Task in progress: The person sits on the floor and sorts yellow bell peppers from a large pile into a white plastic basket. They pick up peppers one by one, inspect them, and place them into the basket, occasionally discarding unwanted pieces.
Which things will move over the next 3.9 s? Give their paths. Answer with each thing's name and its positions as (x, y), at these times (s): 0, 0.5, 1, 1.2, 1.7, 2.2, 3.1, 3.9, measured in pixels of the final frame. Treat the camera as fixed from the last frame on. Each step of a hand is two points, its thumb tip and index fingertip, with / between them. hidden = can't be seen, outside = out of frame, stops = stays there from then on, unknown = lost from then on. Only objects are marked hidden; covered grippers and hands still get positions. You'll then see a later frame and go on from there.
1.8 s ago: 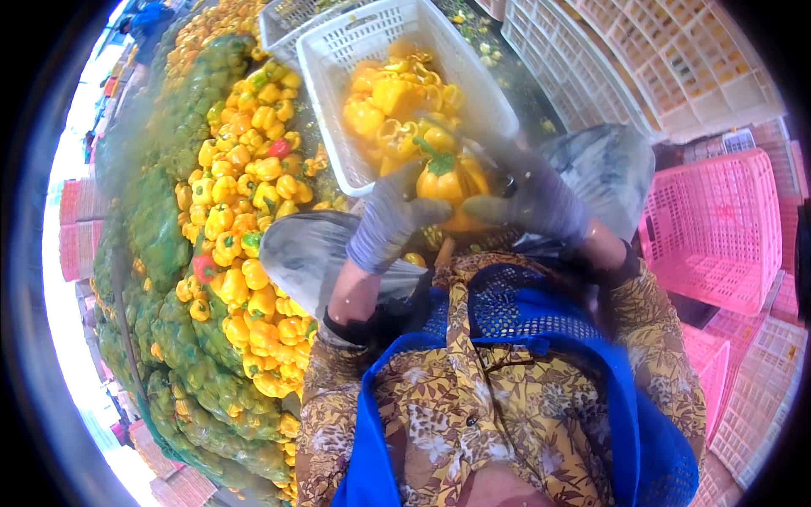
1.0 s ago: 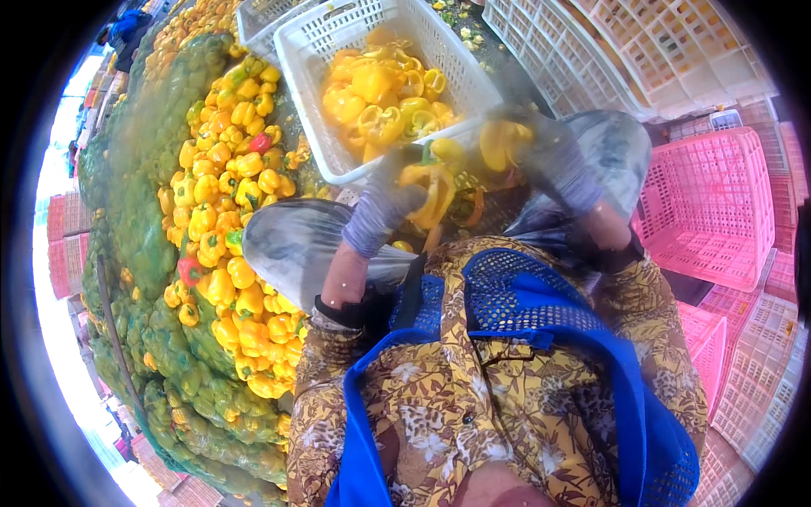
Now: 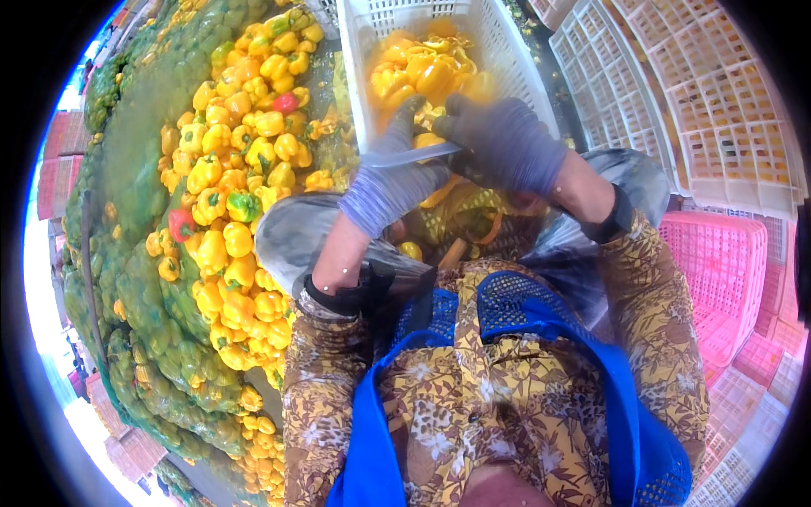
curved knife: (418, 155) (461, 83) outside outside (429, 63) (409, 65) (394, 21) hidden
yellow pepper with green stem: (433, 158) (419, 159) (422, 146) stops
yellow pepper with green patch: hidden hidden hidden hidden hidden (279, 158) (356, 2) (372, 45)
left hand: (447, 165)/(415, 99) (405, 145)/(409, 112) (427, 147)/(393, 87) (296, 127)/(291, 79) (329, 180)/(326, 169) (296, 161)/(288, 142) (390, 27)/outside (370, 57)/(367, 29)
right hand: (456, 159)/(444, 128) (452, 129)/(442, 130) (455, 74)/(460, 67) outside (437, 94)/(435, 90) (418, 89)/(414, 84) (417, 49)/(407, 32) (390, 81)/(405, 23)

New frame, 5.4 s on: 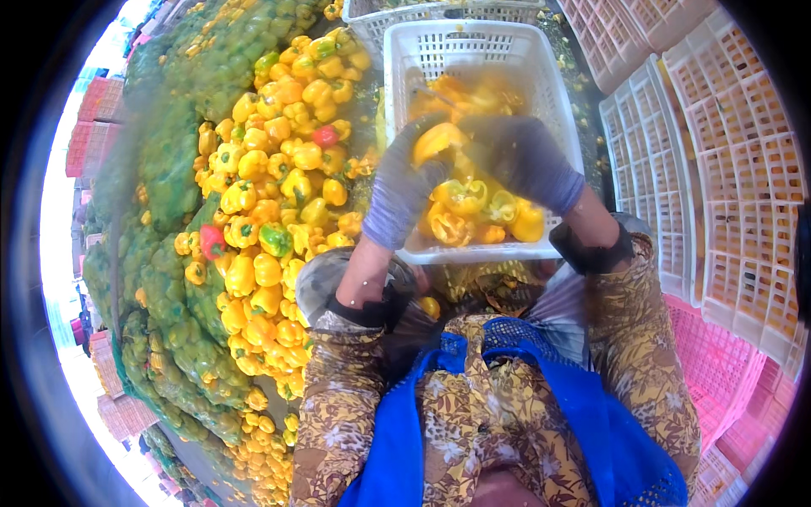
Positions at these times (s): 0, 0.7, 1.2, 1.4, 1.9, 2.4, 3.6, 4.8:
curved knife: hidden (673, 93) (681, 99) (646, 92) (532, 89) (545, 137) (715, 170) (566, 126)
yellow pepper with green patch: (444, 146) (494, 123) (521, 112) (531, 108) (461, 163) (369, 144) hidden hidden
left hand: (451, 162)/(442, 117) (506, 166)/(510, 155) (521, 159)/(520, 146) (528, 108)/(524, 93) (458, 157)/(459, 132) (360, 153)/(357, 128) (520, 188)/(533, 182) (239, 138)/(246, 119)
right hand: (475, 148)/(462, 126) (623, 98)/(617, 84) (627, 105)/(623, 95) (579, 117)/(588, 101) (501, 169)/(487, 147) (503, 171)/(506, 143) (670, 156)/(661, 146) (538, 166)/(533, 155)

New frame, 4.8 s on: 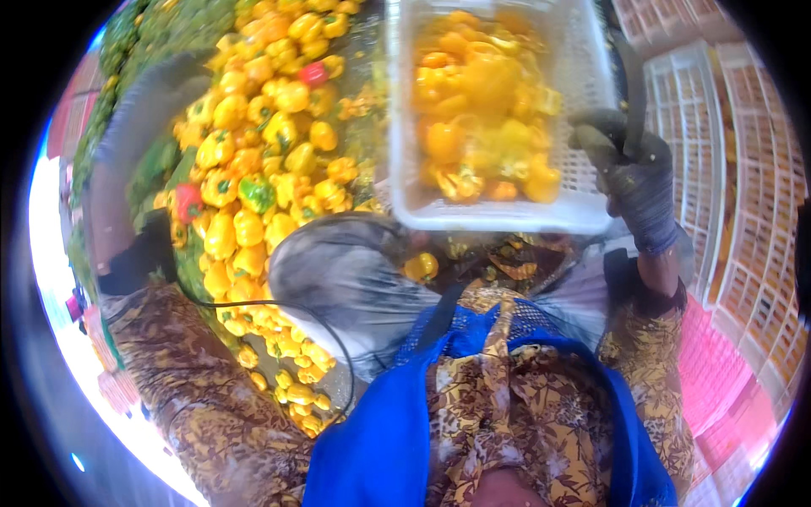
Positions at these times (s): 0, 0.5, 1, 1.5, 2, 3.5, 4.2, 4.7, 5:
curved knife: (632, 99) (542, 85) (531, 81) (536, 96) (545, 79) (754, 386) (518, 247) (542, 230) (557, 219)
green and yellow pepper: (256, 193) (256, 193) (249, 188) (274, 114) hidden hidden hidden hidden hidden
left hand: (206, 84)/(215, 59) (311, 199)/(302, 165) (273, 187)/(268, 167) (249, 134)/(244, 95) (271, 208)/(269, 176) (353, 102)/(366, 72) (307, 227)/(291, 197) (295, 195)/(280, 172) (261, 174)/(259, 168)
right hand: (591, 136)/(585, 121) (516, 136)/(513, 126) (502, 135)/(499, 125) (507, 145)/(502, 131) (514, 129)/(508, 118) (737, 384)/(738, 349) (489, 295)/(481, 279) (495, 247)/(497, 235) (508, 235)/(505, 225)

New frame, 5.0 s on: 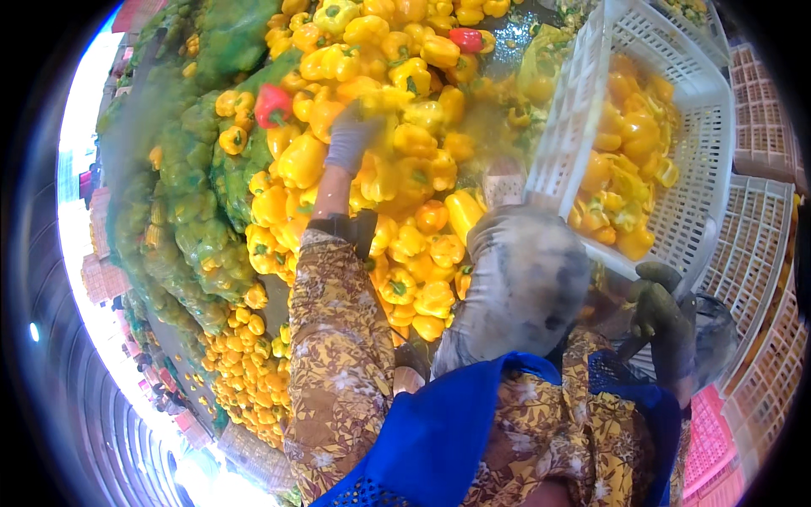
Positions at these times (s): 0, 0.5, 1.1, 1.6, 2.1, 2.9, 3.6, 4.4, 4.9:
curved knife: (691, 285) (709, 279) (696, 246) (689, 204) (756, 172) (680, 204) (731, 134) (691, 146) (673, 152)
yellow bell pepper: hidden hidden hidden (437, 105) (684, 164) (669, 216) (627, 190) hidden hidden
left hand: (383, 111)/(380, 103) (504, 65)/(508, 35) (413, 147)/(430, 134) (432, 120)/(422, 99) (676, 181)/(686, 108) (674, 260)/(666, 190) (620, 216)/(620, 180) (405, 151)/(398, 135) (423, 181)/(418, 150)
right hand: (660, 284)/(644, 272) (668, 298)/(653, 283) (650, 270)/(642, 258) (655, 241)/(639, 231) (742, 220)/(702, 171) (672, 240)/(705, 185) (686, 157)/(688, 152) (672, 178)/(666, 158) (661, 189)/(654, 164)

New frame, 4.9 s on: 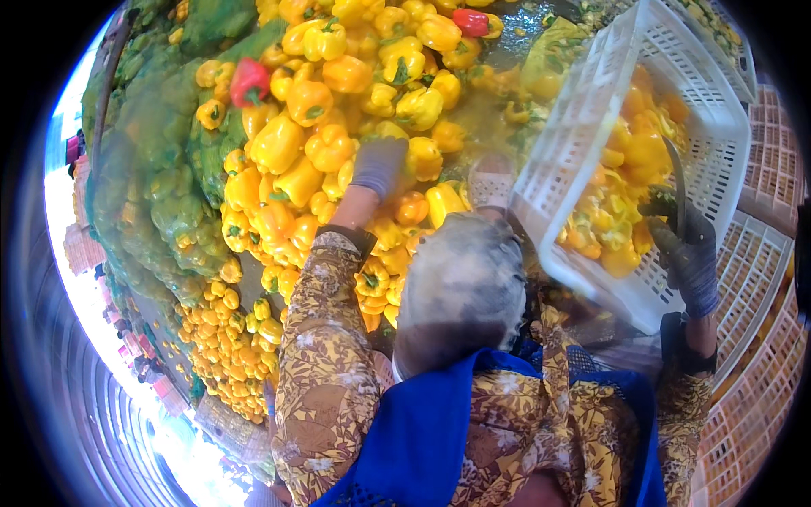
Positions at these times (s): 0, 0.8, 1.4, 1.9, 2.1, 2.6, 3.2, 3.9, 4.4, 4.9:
curved knife: (678, 188) (762, 178) (769, 209) hidden hidden hidden (693, 207) hidden (725, 169) (686, 161)
yellow pepper with green patch: hidden (722, 215) (718, 244) (698, 215) (710, 212) (686, 173) (686, 187) hidden hidden hidden
left hand: (404, 172)/(401, 138) (686, 232)/(741, 157) (690, 247)/(735, 196) (682, 217)/(693, 178) (702, 204)/(705, 168) (647, 155)/(668, 116) (665, 196)/(663, 170) (488, 80)/(498, 41) (438, 125)/(418, 92) (556, 117)/(529, 40)
right hand: (657, 224)/(655, 194) (715, 266)/(738, 203) (714, 281)/(741, 224) (719, 240)/(721, 202) (730, 250)/(735, 213) (704, 252)/(746, 211) (702, 218)/(723, 198) (773, 194)/(763, 169) (687, 182)/(683, 165) (659, 214)/(656, 169)

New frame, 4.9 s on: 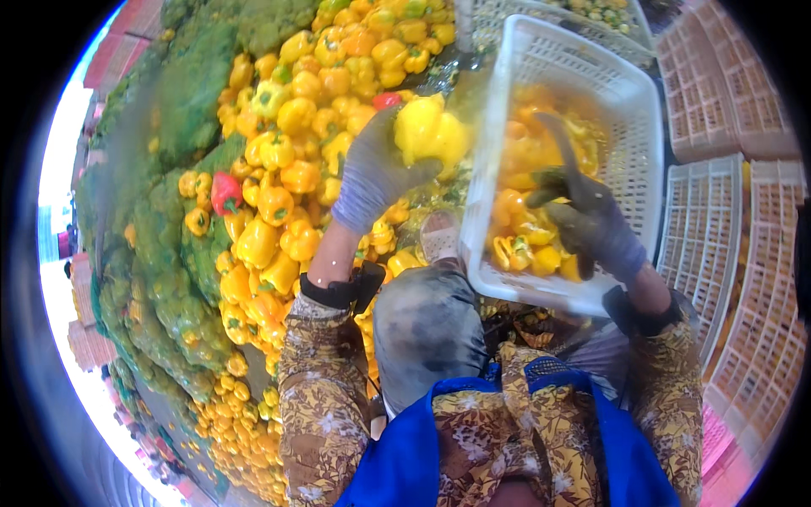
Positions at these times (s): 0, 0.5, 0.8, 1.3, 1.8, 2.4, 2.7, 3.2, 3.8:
curved knife: (564, 150) (566, 170) (592, 166) (636, 160) (677, 156) hidden hidden hidden hidden
large bright yellow pepper: (430, 132) (591, 94) (567, 110) (576, 166) (574, 157) (596, 171) (592, 223) (564, 176) (572, 195)
left hand: (441, 168)/(408, 114) (605, 151)/(560, 60) (583, 130)/(549, 83) (571, 175)/(566, 149) (525, 150)/(530, 129) (538, 147)/(544, 125) (581, 229)/(575, 181) (541, 177)/(531, 137) (564, 206)/(575, 171)
right hand: (552, 207)/(543, 171) (560, 216)/(561, 169) (612, 213)/(622, 160) (609, 201)/(600, 173) (631, 183)/(617, 171) (640, 198)/(667, 168) (618, 205)/(625, 170) (605, 202)/(635, 140) (569, 212)/(586, 184)

